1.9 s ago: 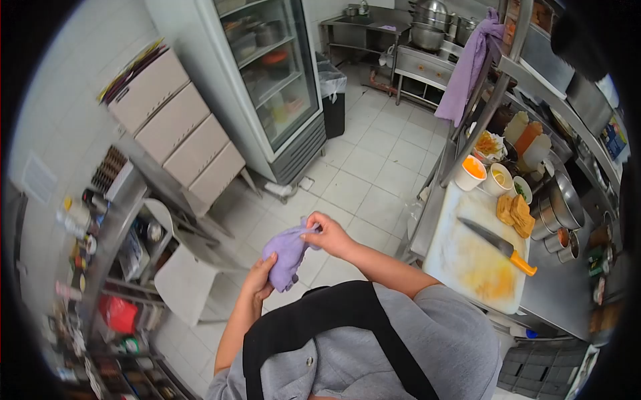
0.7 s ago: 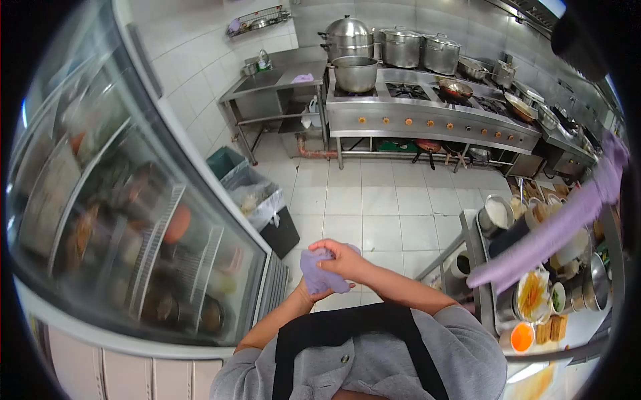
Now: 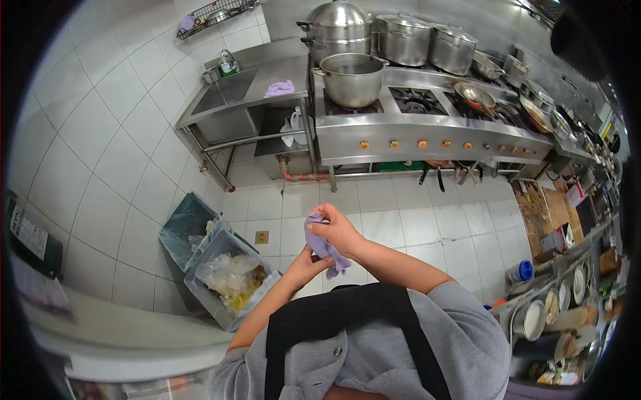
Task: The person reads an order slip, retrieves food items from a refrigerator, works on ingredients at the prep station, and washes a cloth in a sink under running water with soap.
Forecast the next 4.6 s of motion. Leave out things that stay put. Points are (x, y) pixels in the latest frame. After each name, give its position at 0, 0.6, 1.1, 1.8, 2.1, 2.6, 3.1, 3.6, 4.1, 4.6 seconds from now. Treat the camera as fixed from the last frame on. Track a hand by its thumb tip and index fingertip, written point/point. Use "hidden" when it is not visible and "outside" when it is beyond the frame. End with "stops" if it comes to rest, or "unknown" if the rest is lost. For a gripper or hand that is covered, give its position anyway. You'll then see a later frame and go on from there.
purple cloth: (322, 243) (272, 142) (225, 107) (214, 67) (196, 72) (204, 92) (219, 81) (217, 81) (212, 67) (216, 63)
chrome gooseneck faucet: (228, 59) (228, 59) (228, 59) (228, 59) (228, 59) (228, 59) (224, 56) (232, 57) (216, 53) (216, 53)
left hand: (332, 255)/(325, 239) (268, 139)/(273, 137) (226, 110)/(229, 108) (199, 70)/(201, 71) (195, 72)/(195, 70) (210, 83)/(209, 85) (216, 73)/(221, 72) (217, 73)/(217, 73) (211, 59)/(210, 62) (218, 54)/(219, 54)
right hand: (309, 224)/(311, 212) (277, 136)/(273, 133) (233, 101)/(233, 100) (222, 50)/(221, 51) (200, 63)/(199, 64) (220, 51)/(225, 50) (222, 49)/(230, 49) (233, 62)/(235, 61) (219, 53)/(218, 52) (221, 56)/(221, 54)

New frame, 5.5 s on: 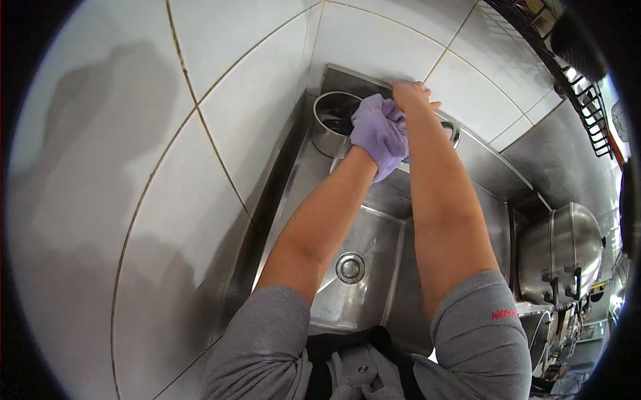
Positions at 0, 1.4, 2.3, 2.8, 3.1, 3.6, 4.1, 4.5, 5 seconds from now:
purple cloth: (380, 134) (388, 152) (355, 224) (356, 228) (362, 229) (379, 217) (373, 226) (366, 219) (367, 242)
left hand: (391, 97)/(389, 107) (395, 120)/(394, 121) (365, 193)/(364, 202) (369, 200)/(369, 211) (398, 225)/(397, 218) (366, 188)/(386, 201) (375, 200)/(380, 203) (373, 200)/(375, 195) (387, 212)/(388, 215)
right hand: (400, 81)/(407, 82) (383, 76)/(418, 75) (421, 165)/(424, 159) (376, 196)/(377, 192) (393, 201)/(374, 205) (391, 207)/(389, 202) (388, 203)/(384, 201) (372, 224)/(373, 220) (366, 133)/(364, 126)

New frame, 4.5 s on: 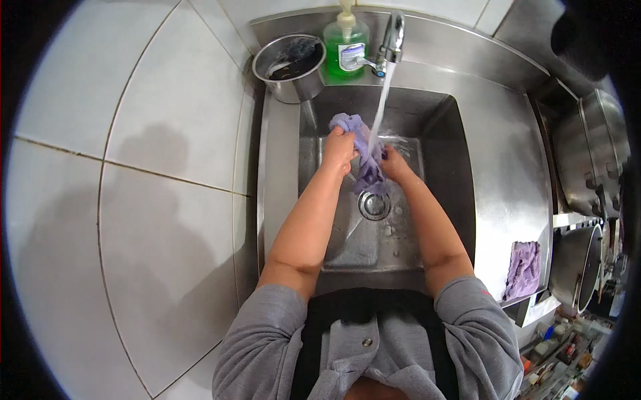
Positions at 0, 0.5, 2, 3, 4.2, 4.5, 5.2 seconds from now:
purple cloth: (363, 152) (370, 176) (381, 157) (362, 178) (365, 169) stops
dark scouring pad: (298, 56) (299, 52) (411, 167) (376, 170) (342, 186) (333, 190) (403, 149)
left hand: (357, 130)/(358, 124) (379, 137)/(385, 140) (353, 189)/(349, 181) (329, 222)/(326, 221) (328, 229)/(325, 228) (329, 225)/(328, 227) (334, 172)/(335, 173)
right hand: (374, 154)/(377, 149) (305, 68)/(302, 62) (405, 167)/(418, 160) (363, 175)/(364, 172) (338, 177)/(336, 173) (335, 185)/(335, 181) (397, 153)/(405, 153)

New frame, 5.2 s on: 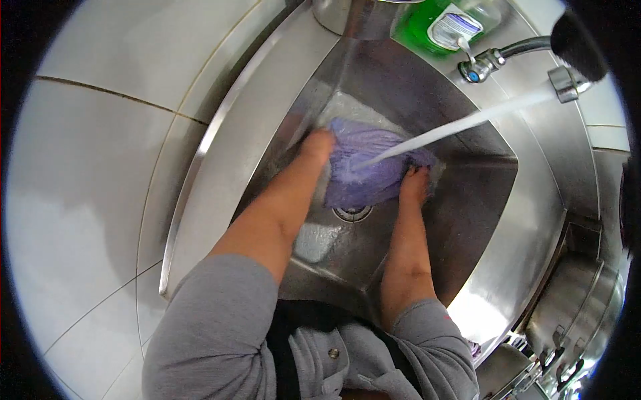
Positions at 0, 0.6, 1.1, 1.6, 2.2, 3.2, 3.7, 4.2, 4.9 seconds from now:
purple cloth: (369, 163) (365, 167) (360, 166) (344, 173) (351, 175) (365, 175) (360, 176) stops
dark scouring pad: (419, 162) (329, 160) (294, 181) (357, 135) (394, 142) (321, 180) (301, 191) (326, 154) (357, 160)
left hand: (331, 139)/(331, 141) (296, 197)/(292, 193) (297, 199)/(293, 196) (295, 193)/(294, 192) (306, 185)/(304, 182) (294, 206)/(288, 200) (289, 198)/(287, 198) (290, 196)/(289, 198) (297, 193)/(295, 190)
right hand: (412, 164)/(420, 169) (328, 172)/(334, 171) (308, 173)/(309, 167) (353, 132)/(356, 131) (388, 146)/(395, 143) (325, 181)/(329, 178) (314, 175)/(316, 171) (327, 151)/(326, 146) (355, 156)/(359, 157)

